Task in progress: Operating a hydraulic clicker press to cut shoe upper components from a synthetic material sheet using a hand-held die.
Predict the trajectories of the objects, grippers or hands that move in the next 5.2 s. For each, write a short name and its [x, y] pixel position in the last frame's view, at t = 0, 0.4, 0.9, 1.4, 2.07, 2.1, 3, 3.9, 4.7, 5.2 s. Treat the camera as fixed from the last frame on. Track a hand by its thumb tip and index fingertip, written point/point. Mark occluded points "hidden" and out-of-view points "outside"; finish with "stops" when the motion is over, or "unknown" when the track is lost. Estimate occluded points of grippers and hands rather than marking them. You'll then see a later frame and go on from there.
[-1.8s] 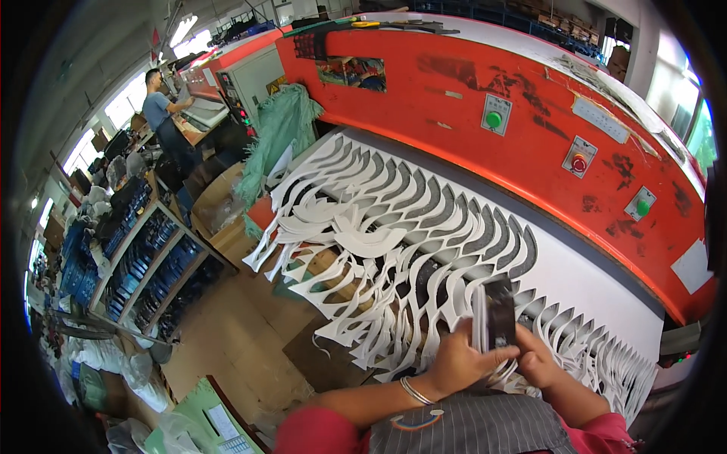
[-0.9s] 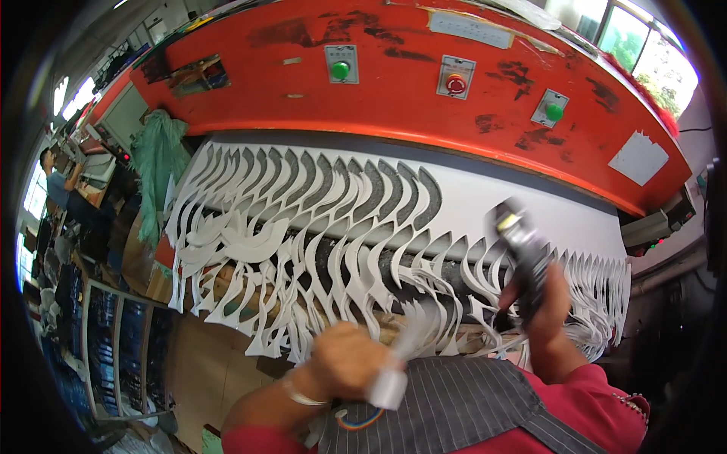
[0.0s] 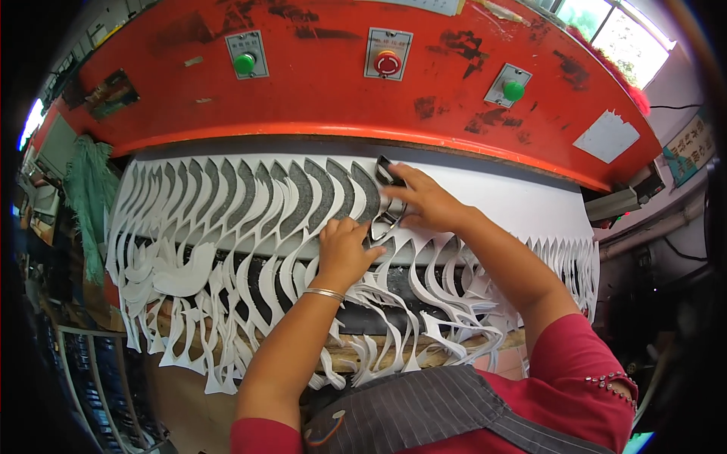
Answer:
curved metal cutting die: [390, 202] [392, 198] [392, 203] [382, 250] hidden hidden [385, 200] [413, 366] [348, 339] [369, 375]
white synthetic sheet with cutouts: [352, 233] [352, 233] [359, 233] [361, 244] stops
sliding cutting table with wooden edge: [358, 309] [358, 309] [364, 303] [349, 343] [368, 342] [369, 343] [348, 316] stops
stack of white curved cut pieces: hidden hidden hidden hidden hidden hidden hidden hidden [324, 336] [339, 366]
left hand: [383, 252]/[370, 225] [384, 246]/[371, 222] [382, 251]/[369, 219] [209, 150]/[216, 162] [397, 372]/[385, 365] [397, 372]/[385, 364] [387, 284]/[367, 244] [420, 412]/[424, 370] [388, 369]/[371, 344] [369, 384]/[377, 371]
right hand: [405, 222]/[389, 185] [398, 236]/[406, 170] [409, 229]/[419, 167] [589, 140]/[616, 125] [399, 409]/[409, 369] [399, 408]/[410, 369] [394, 235]/[380, 225] [417, 394]/[393, 363] [397, 383]/[365, 326] [404, 382]/[381, 350]

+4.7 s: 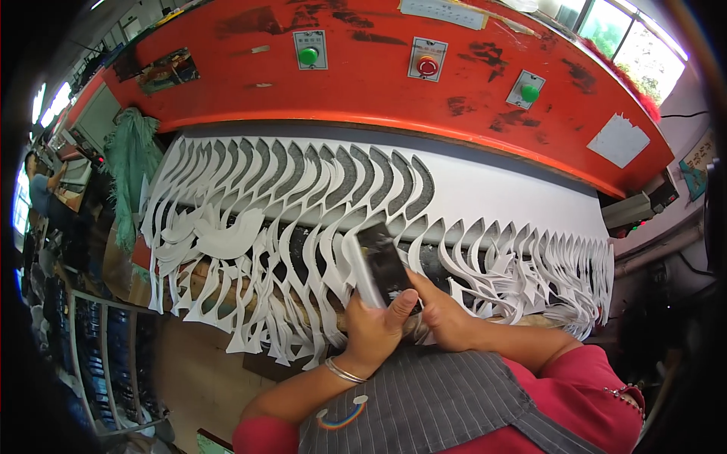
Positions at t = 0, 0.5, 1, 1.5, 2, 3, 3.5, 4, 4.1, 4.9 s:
curved metal cutting die: [386, 264] [406, 286] [499, 204] [443, 175] [445, 176] [443, 186] hidden hidden hidden [435, 179]
sliding cutting table with wooden edge: [369, 284] [369, 284] [369, 284] [369, 284] [369, 284] [369, 284] [369, 284] [405, 266] [410, 263] [383, 274]
stack of white curved cut pieces: [361, 272] [373, 297] [221, 242] [230, 233] stops
left hand: [419, 299]/[402, 282] [401, 311]/[408, 302] [235, 251]/[220, 230] [421, 227]/[412, 195] [436, 217]/[426, 197] [405, 178]/[395, 165] [327, 119]/[318, 137] [427, 297]/[422, 292] [427, 296]/[422, 294] [424, 244]/[416, 215]
right hand: [428, 304]/[398, 266] [434, 302]/[414, 278] [505, 207]/[495, 203] [456, 192]/[441, 184] [445, 214]/[454, 158] [512, 167]/[521, 144] [542, 110]/[553, 94] [439, 318]/[441, 296] [439, 317]/[441, 295] [441, 210]/[434, 202]

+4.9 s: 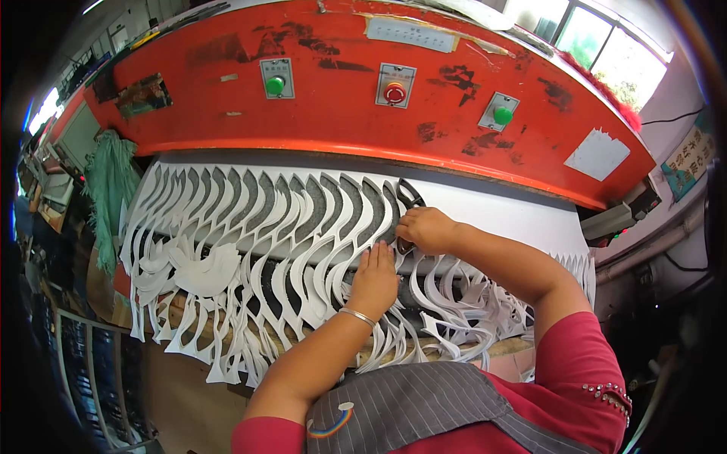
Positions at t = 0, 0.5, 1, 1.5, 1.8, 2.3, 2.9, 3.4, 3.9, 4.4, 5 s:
curved metal cutting die: [408, 212] [447, 306] [416, 356] [376, 333] [366, 324] [416, 333] [502, 247] [434, 211] [431, 210] [431, 207] [432, 230]
stack of white curved cut pieces: hidden hidden hidden [350, 332] [339, 327] [362, 394] [222, 267] [203, 265] stops
left hand: [398, 277]/[389, 248] [448, 347]/[440, 293] [427, 396]/[423, 362] [406, 364]/[393, 342] [373, 345]/[360, 315] [383, 387]/[365, 393] [220, 282]/[207, 264] [411, 258]/[403, 227] [426, 253]/[418, 227] [425, 250]/[418, 226] [274, 138]/[276, 146]
right hand: [414, 243]/[407, 235] [454, 323]/[451, 276] [416, 375]/[397, 343] [396, 349]/[372, 327] [387, 351]/[375, 314] [455, 357]/[416, 331] [509, 252]/[500, 247] [447, 228]/[435, 218] [435, 245]/[438, 195] [435, 242]/[441, 193] [522, 162]/[533, 163]

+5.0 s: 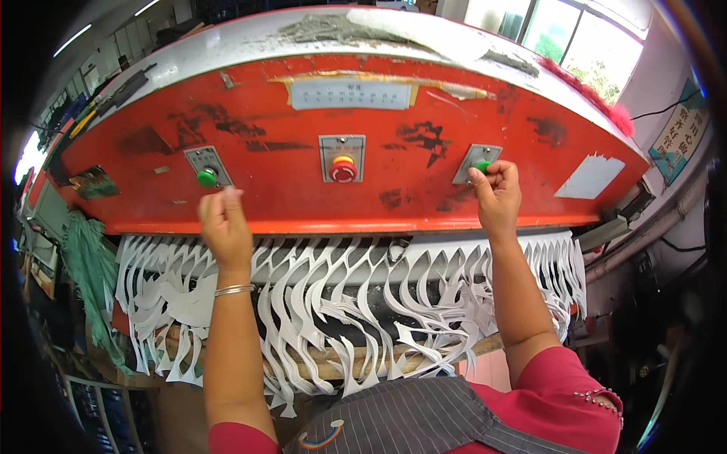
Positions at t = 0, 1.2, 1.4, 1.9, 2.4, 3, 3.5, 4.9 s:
curved metal cutting die: [398, 247] [398, 247] [398, 247] [393, 240] [432, 347] [481, 367] [555, 331] [479, 264]
sliding cutting table with wooden edge: [354, 329] [360, 327] [358, 316] [376, 327] stops
stack of white curved cut pieces: hidden hidden hidden hidden hidden hidden [506, 334] [281, 312]
left hand: [232, 190]/[237, 195] [384, 371]/[374, 367] [399, 333]/[387, 326] [387, 300]/[374, 268] [426, 372]/[428, 340] [480, 392]/[472, 367] [563, 348]/[550, 331] [326, 325]/[312, 305]
right hand: [470, 171]/[484, 169] [410, 384]/[398, 364] [416, 292]/[402, 277] [405, 266]/[396, 251] [439, 366]/[429, 319] [468, 376]/[459, 355] [558, 353]/[543, 325] [490, 281]/[484, 262]

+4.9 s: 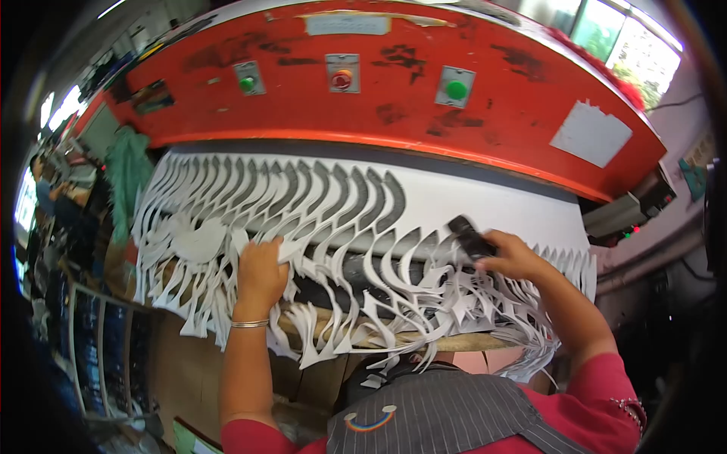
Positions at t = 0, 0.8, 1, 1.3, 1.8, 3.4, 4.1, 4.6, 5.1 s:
curved metal cutting die: [473, 242] [419, 193] [417, 190] [416, 190] [409, 207] [414, 187] [421, 202] [431, 318] [430, 356]
white synthetic sheet with cutouts: [358, 238] [358, 238] [358, 238] [365, 224] [354, 230] [374, 237] [368, 229] stops
sliding cutting table with wooden edge: [352, 293] [352, 293] [352, 293] [364, 286] [356, 273] [352, 284] [361, 294] stops
stack of white curved cut pieces: [264, 247] [300, 259] stops
left hand: [293, 262]/[286, 240] [411, 235]/[402, 215] [410, 235]/[402, 214] [408, 233]/[402, 212] [305, 157]/[272, 147] [365, 312]/[357, 315] [401, 262]/[394, 231] [440, 352]/[444, 311] [440, 396]/[437, 350]
right hand: [483, 267]/[483, 244] [422, 230]/[437, 176] [421, 228]/[432, 174] [421, 227]/[431, 172] [456, 173]/[473, 156] [409, 223]/[400, 214] [428, 226]/[421, 212] [443, 340]/[437, 289] [425, 378]/[414, 347]

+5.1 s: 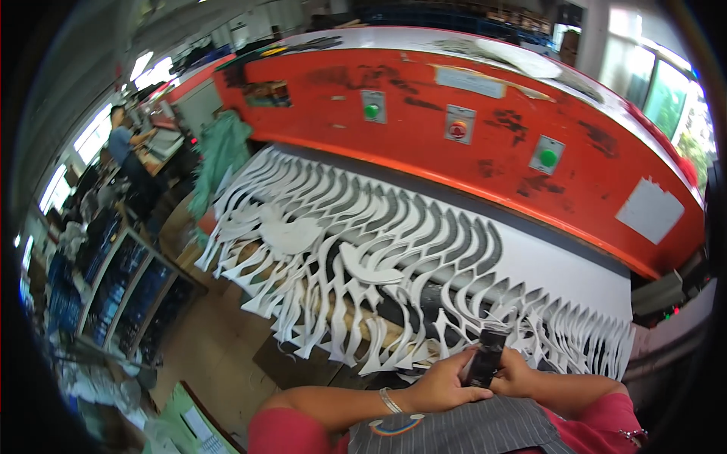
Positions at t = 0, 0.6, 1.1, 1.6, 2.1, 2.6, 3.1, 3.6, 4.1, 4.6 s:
curved metal cutting die: [486, 359] [433, 342] [440, 361] [528, 252] [512, 239] [508, 234] [508, 233] [514, 239] hidden hidden
sliding cutting table with wooden edge: [386, 309] [386, 309] [386, 309] [386, 309] [386, 309] [386, 309] [386, 309] [386, 309] [386, 309] [419, 313]
stack of white curved cut pieces: hidden [430, 332] [431, 365] [340, 270] [355, 257] stops
left hand: [490, 392]/[493, 354] [448, 358]/[441, 344] [435, 391]/[429, 385] [351, 281]/[341, 254] [491, 279]/[488, 254] [499, 272]/[495, 251] [500, 270]/[496, 250] [439, 202]/[419, 183] [344, 167]/[335, 142] [436, 330]/[424, 334]
right hand: [473, 385]/[469, 355] [463, 361]/[454, 346] [474, 375]/[461, 354] [529, 278]/[529, 263] [519, 250]/[509, 244] [509, 267]/[511, 227] [508, 264]/[511, 227] [531, 229]/[543, 205] [537, 204]/[553, 203] [529, 223]/[541, 217]

